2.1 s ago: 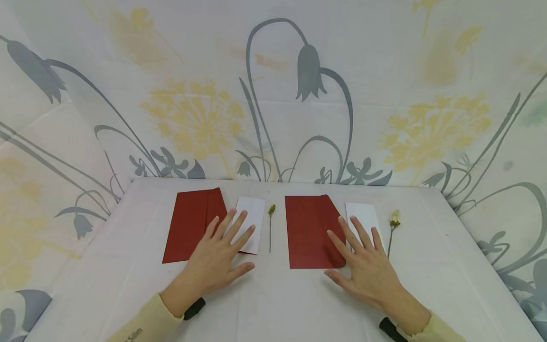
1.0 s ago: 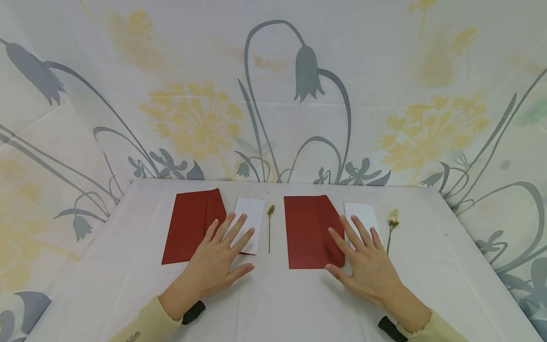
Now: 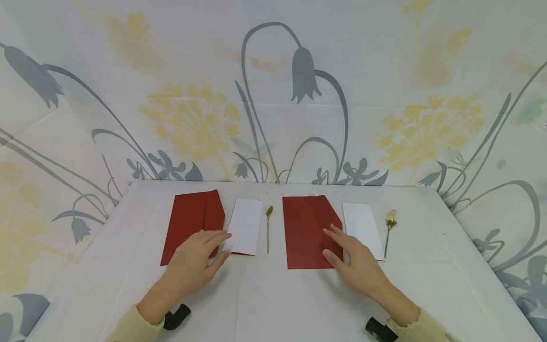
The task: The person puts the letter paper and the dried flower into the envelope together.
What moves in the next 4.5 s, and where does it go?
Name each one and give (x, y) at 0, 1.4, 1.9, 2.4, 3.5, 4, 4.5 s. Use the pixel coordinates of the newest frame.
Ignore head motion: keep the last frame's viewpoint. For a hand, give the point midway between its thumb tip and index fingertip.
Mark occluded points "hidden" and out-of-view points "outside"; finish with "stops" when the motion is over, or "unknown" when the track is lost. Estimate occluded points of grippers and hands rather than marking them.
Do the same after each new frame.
left hand: (233, 243) (199, 233) (202, 233) (205, 233) stops
right hand: (326, 240) (293, 237) (270, 236) (246, 235) (215, 235) (216, 244) (216, 244)

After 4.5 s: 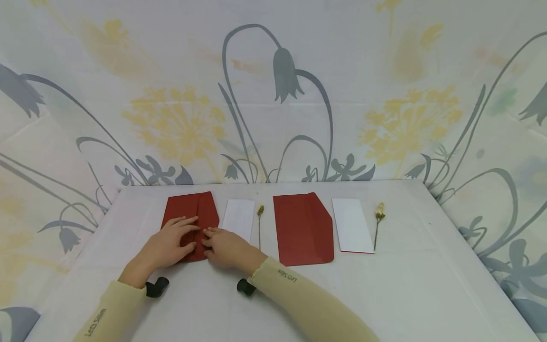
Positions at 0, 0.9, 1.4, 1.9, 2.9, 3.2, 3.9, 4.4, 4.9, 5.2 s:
left hand: (200, 236) (200, 251) (197, 246) (197, 255) stops
right hand: (208, 246) (209, 246) (209, 246) (208, 246) (248, 216) (254, 218) (246, 226) stops

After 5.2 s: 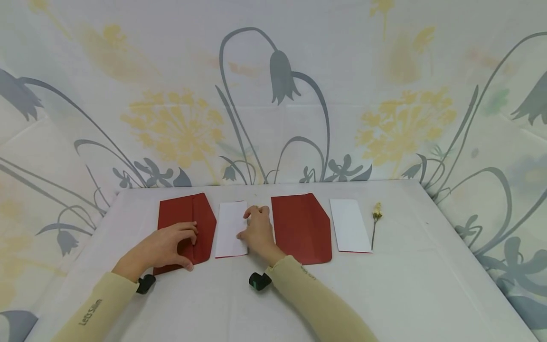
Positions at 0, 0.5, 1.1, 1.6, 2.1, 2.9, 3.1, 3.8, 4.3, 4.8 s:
folded white letter paper: (232, 229) (232, 228) (235, 225) (236, 226) (237, 226) (238, 227) (236, 226) (224, 218) (218, 223) (213, 225)
right hand: (244, 227) (249, 224) (250, 220) (251, 219) (253, 220) (255, 220) (251, 219) (241, 215) (234, 219) (230, 220)

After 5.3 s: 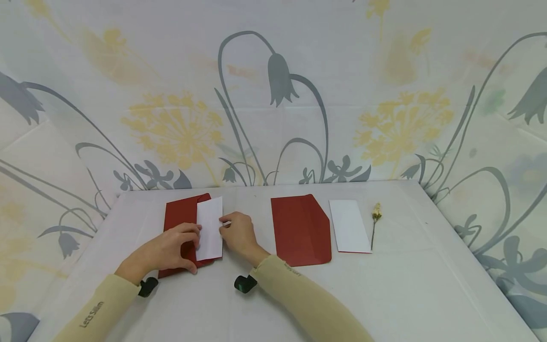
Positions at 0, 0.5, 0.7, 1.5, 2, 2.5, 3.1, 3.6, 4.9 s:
right hand: (224, 223) (223, 226) (221, 226) (215, 231) (216, 231) (215, 231) (213, 227) (212, 226) (208, 231)

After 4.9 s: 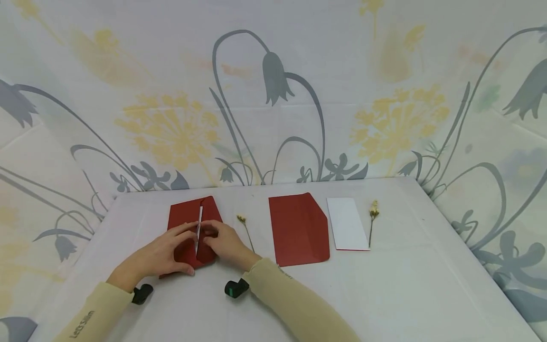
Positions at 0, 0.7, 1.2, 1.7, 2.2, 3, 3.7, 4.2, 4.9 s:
small dried flower: (248, 232) (248, 232) (248, 232) (248, 232) (247, 233) (246, 227) (234, 225) (221, 225) (206, 227)
right hand: (205, 231) (223, 217) (245, 218) (246, 228) (248, 228) (250, 227) (236, 225) (221, 221) (209, 223)

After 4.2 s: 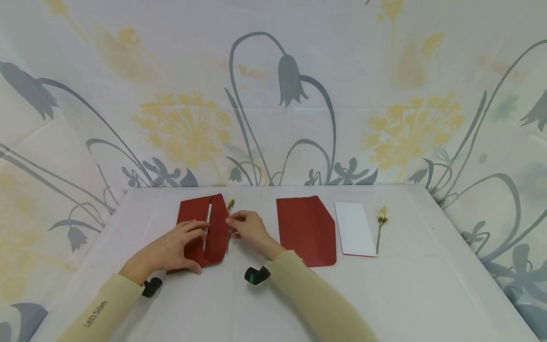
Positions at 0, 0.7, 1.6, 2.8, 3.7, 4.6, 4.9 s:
small dried flower: (229, 224) (214, 225) (206, 233) hidden hidden hidden hidden
right hand: (230, 220) (217, 221) (208, 229) (215, 225) (217, 222) (239, 213) (255, 212)

